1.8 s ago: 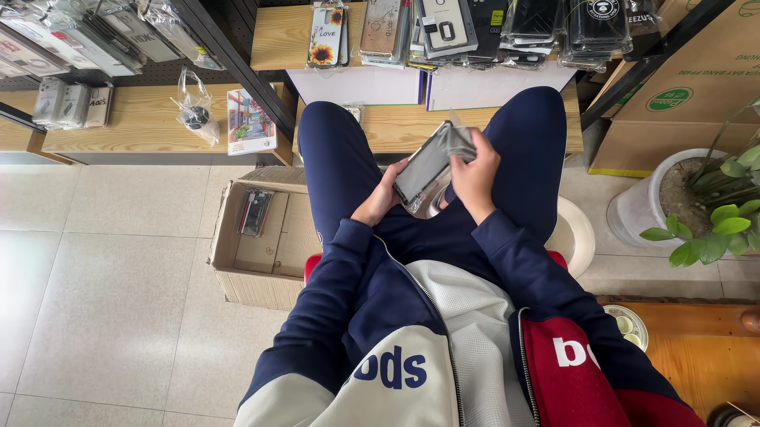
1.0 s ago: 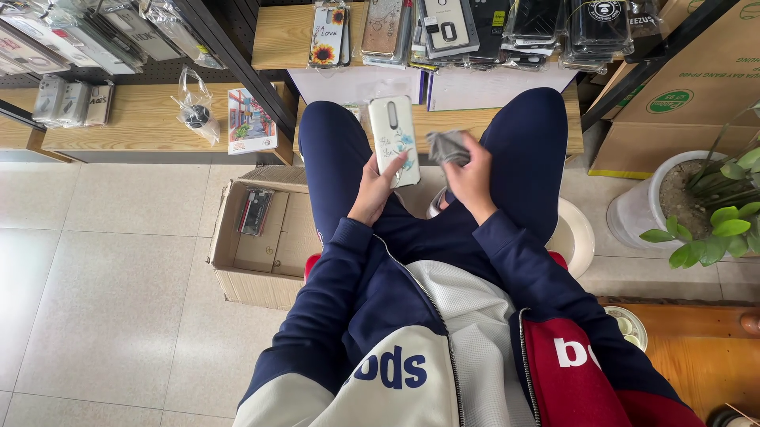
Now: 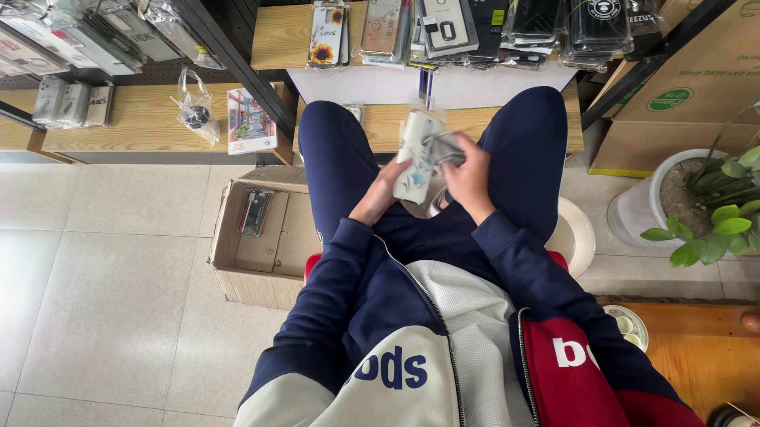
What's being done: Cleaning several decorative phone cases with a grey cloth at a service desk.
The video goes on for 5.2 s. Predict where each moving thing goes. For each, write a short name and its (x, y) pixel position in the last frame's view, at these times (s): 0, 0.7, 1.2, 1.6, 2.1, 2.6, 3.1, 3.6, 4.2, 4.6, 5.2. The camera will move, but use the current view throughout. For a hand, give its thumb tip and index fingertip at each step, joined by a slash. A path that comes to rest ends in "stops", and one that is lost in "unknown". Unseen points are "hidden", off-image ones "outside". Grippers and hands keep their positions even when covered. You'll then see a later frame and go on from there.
white phone case with blue flowers: (418, 158) (423, 167) (425, 176) (408, 158) (424, 169) (408, 151) (392, 143) (418, 160) (401, 147) (424, 168) (406, 153)
grey cloth: (445, 149) (458, 142) (450, 146) (418, 180) (452, 147) (434, 156) (430, 161) (468, 137) (437, 158) (456, 144) (413, 186)
left hand: (412, 159)/(412, 149) (404, 146)/(421, 153) (411, 150)/(433, 162) (389, 134)/(412, 137) (418, 158)/(422, 158) (396, 153)/(395, 150) (377, 147)/(382, 139) (397, 158)/(409, 160) (389, 145)/(396, 143) (419, 166)/(419, 160) (386, 138)/(392, 142)
right hand: (445, 161)/(440, 139) (455, 157)/(457, 130) (451, 158)/(449, 133) (426, 183)/(412, 164) (451, 162)/(441, 141) (439, 166)/(432, 147) (426, 170)/(422, 160) (453, 143)/(459, 130) (434, 167)/(429, 149) (450, 156)/(448, 139) (413, 188)/(405, 177)

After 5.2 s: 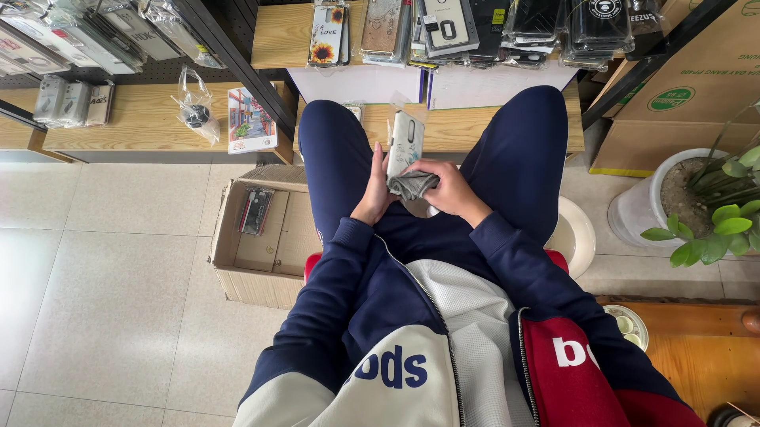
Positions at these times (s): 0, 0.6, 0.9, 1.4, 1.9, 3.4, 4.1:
white phone case with blue flowers: (405, 152) (414, 157) (425, 169) (379, 125) (291, 134) (337, 56) (337, 56)
grey cloth: (412, 185) (452, 145) (459, 142) (467, 148) (465, 184) (463, 196) (464, 191)
sunflower LOVE phone case: (327, 34) (327, 34) (327, 34) (327, 34) (327, 34) (327, 34) outside
left hand: (385, 137)/(392, 141) (404, 153)/(408, 149) (419, 177)/(416, 159) (356, 137)/(366, 125) (288, 144)/(278, 139) (278, 25)/(310, 34) (303, 8)/(300, 21)
right hand: (412, 188)/(404, 176) (450, 156)/(446, 138) (452, 151)/(451, 137) (466, 135)/(461, 133) (461, 180)/(473, 163) (457, 196)/(457, 181) (457, 191)/(456, 174)

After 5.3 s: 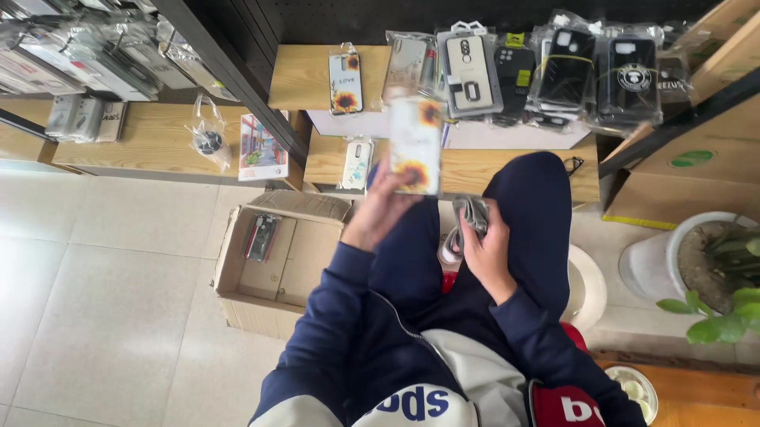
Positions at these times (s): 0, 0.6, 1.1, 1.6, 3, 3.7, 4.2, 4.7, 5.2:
grey cloth: (470, 217) (451, 201) (474, 169) (450, 189) (479, 168) (475, 170) (473, 172) (434, 203) (472, 175)
sunflower LOVE phone case: (416, 145) (426, 176) (435, 187) (427, 181) (438, 181) (436, 184) (435, 180) (416, 171) (438, 184)
left hand: (410, 175)/(401, 146) (423, 200)/(413, 171) (423, 207)/(420, 177) (420, 196)/(414, 170) (419, 184)/(424, 172) (420, 181)/(426, 172) (415, 177)/(429, 175) (399, 170)/(405, 164) (419, 180)/(428, 173)
right hand: (456, 214)/(464, 210) (447, 203)/(442, 191) (468, 179)/(473, 167) (455, 200)/(450, 180) (476, 181)/(480, 165) (473, 178)/(475, 166) (474, 186)/(476, 163) (438, 210)/(427, 197) (471, 183)/(471, 167)

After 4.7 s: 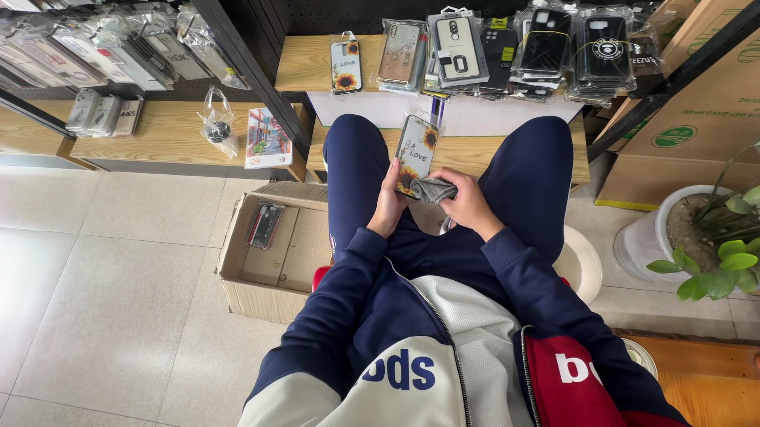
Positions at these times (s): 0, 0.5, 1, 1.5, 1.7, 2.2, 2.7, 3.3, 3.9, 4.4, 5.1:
grey cloth: (433, 190) (472, 162) (475, 159) (453, 173) (477, 158) (449, 173) (434, 187) (437, 187) (443, 180) (475, 157) (462, 166)
sunflower LOVE phone case: (416, 157) (437, 170) (442, 176) (436, 177) (444, 184) (438, 178) (427, 165) (426, 164) (431, 162) (434, 171) (426, 162)
left hand: (398, 157)/(405, 153) (419, 167)/(428, 162) (424, 166)/(440, 174) (415, 158)/(434, 164) (429, 166)/(448, 170) (428, 161)/(430, 170) (412, 151)/(413, 159) (415, 159)/(413, 158) (423, 162)/(426, 158) (413, 169)/(424, 171) (404, 163)/(419, 170)
right hand: (437, 198)/(426, 183) (470, 171)/(471, 154) (474, 169)/(476, 150) (453, 180)/(446, 160) (475, 169)/(475, 154) (451, 182)/(446, 161) (438, 193)/(426, 179) (439, 195)/(426, 181) (450, 191)/(437, 166) (470, 167)/(473, 154) (454, 171)/(457, 161)

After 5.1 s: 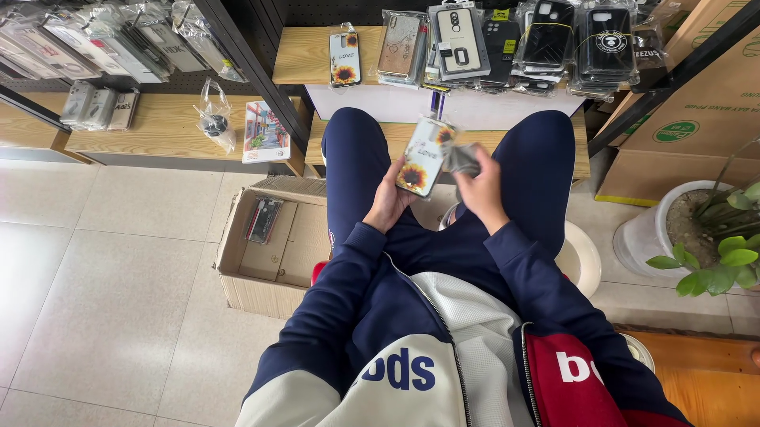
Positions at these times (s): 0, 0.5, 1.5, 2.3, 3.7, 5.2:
grey cloth: (462, 160) (426, 192) (462, 158) (450, 167) (487, 149) (448, 170)
sunflower LOVE phone case: (425, 157) (416, 149) (442, 176) (421, 156) (439, 165) (419, 147)
left hand: (402, 158)/(418, 165) (395, 147)/(417, 150) (429, 163)/(444, 174) (396, 155)/(410, 157) (421, 163)/(434, 164) (400, 155)/(406, 144)
right hand: (454, 165)/(457, 156) (429, 195)/(420, 185) (465, 169)/(463, 155) (451, 175)/(448, 163) (479, 162)/(485, 149) (454, 176)/(440, 159)

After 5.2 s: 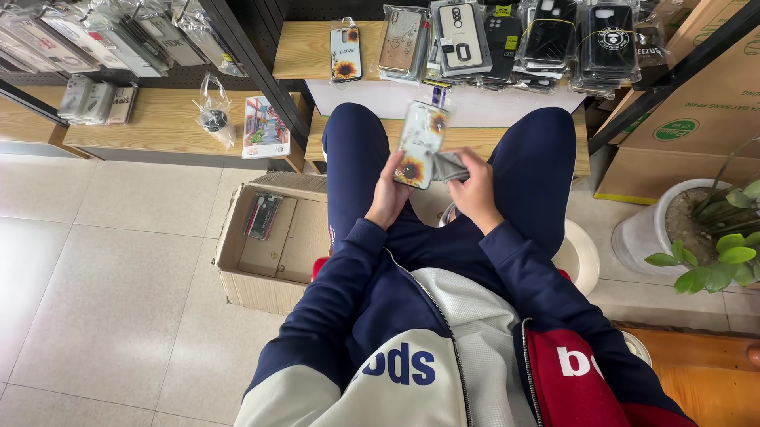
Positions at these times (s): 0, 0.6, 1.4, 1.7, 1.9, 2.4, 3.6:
grey cloth: (449, 167) (464, 155) (468, 154) stops
sunflower LOVE phone case: (419, 145) (427, 152) (431, 153) (437, 157) (437, 159) (441, 165) (443, 175)
left hand: (400, 152)/(407, 142) (406, 159)/(414, 151) (414, 157)/(418, 144) (421, 160)/(425, 145) (422, 163)/(427, 149) (431, 166)/(434, 155) (419, 155)/(440, 162)
right hand: (454, 174)/(440, 157) (463, 165)/(460, 154) (465, 164)/(465, 152) (470, 160)/(471, 146) (474, 162)/(475, 146) (473, 164)/(475, 143) (474, 169)/(473, 147)

